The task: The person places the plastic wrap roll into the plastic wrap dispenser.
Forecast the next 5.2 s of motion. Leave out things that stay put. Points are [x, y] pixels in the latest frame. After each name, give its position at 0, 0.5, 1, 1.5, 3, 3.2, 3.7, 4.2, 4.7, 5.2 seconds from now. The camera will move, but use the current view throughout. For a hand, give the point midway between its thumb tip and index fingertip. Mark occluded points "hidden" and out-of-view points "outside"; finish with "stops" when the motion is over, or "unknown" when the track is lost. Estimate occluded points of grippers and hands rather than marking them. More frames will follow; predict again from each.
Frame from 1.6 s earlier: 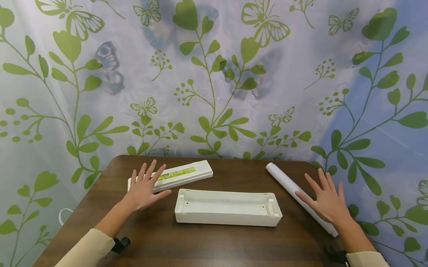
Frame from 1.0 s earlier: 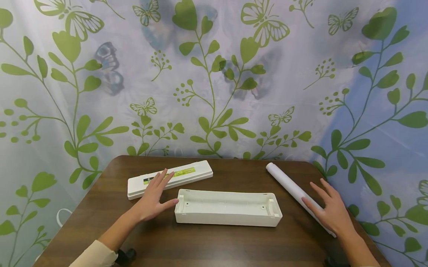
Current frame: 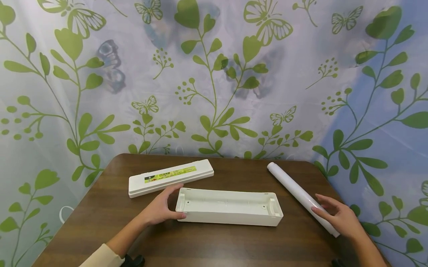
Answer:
white plastic wrap roll: [301, 197] [301, 197] [301, 197] [302, 197] [301, 197] [300, 198] [297, 196] [292, 191] [284, 188] [275, 184]
right hand: [318, 202] [317, 203] [318, 204] [317, 206] [316, 208] [316, 208] [313, 206] [308, 200] [302, 198] [293, 194]

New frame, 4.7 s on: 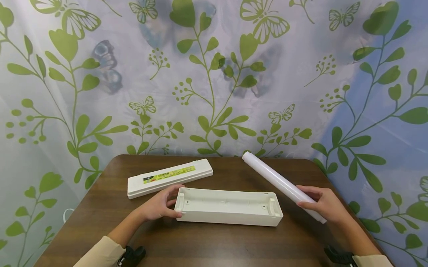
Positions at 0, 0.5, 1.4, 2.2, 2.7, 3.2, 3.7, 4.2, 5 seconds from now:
white plastic wrap roll: [284, 186] [274, 183] [258, 183] [246, 186] [240, 190] [236, 193] [233, 197] [230, 200] [229, 202]
right hand: [301, 196] [293, 193] [278, 193] [270, 194] [265, 196] [260, 197] [257, 200] [254, 201] [252, 204]

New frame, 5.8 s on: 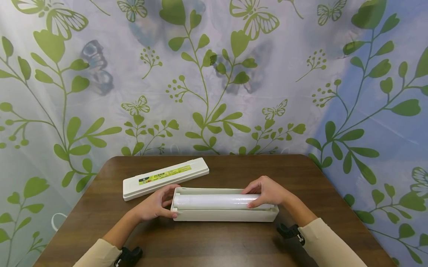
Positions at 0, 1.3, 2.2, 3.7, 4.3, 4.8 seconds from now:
left hand: [182, 202] [182, 202] [182, 202] [180, 201] [174, 201] [164, 198]
right hand: [248, 202] [248, 203] [264, 192] [275, 197] [273, 200] [271, 201]

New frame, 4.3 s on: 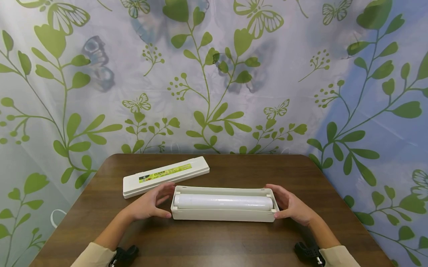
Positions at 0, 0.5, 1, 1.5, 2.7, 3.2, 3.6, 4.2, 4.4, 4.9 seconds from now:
left hand: [175, 199] [164, 196] [151, 192] [141, 186] [136, 185] stops

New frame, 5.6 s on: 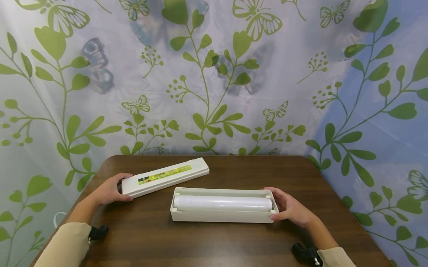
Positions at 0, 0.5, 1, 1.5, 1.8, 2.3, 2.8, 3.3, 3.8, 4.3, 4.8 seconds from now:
white dispenser lid with green label: [167, 176] [167, 176] [168, 176] [170, 176] [173, 173] [179, 172] [187, 172] [196, 171] [202, 172] [208, 174] [212, 175]
left hand: [135, 188] [136, 189] [137, 188] [140, 186] [141, 185] [147, 185] [154, 184] [162, 183] [168, 183] [172, 183] [175, 184]
right hand: [271, 204] [271, 203] [271, 204] [271, 203] [271, 203] [271, 203] [272, 202] [271, 195] [267, 185] [262, 176] [260, 171]

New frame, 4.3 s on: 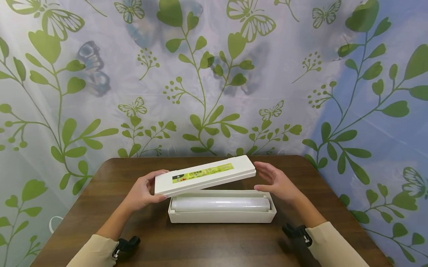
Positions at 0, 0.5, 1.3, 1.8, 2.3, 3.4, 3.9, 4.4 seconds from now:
white dispenser lid with green label: [205, 174] [209, 176] [212, 178] [214, 180] [216, 180] [222, 189] [222, 192] [222, 194]
left hand: [170, 185] [172, 185] [174, 186] [176, 186] [177, 184] [182, 191] [183, 194] [183, 196]
right hand: [259, 176] [257, 171] [255, 175] [256, 179] [259, 180] [266, 192] [266, 194] [265, 196]

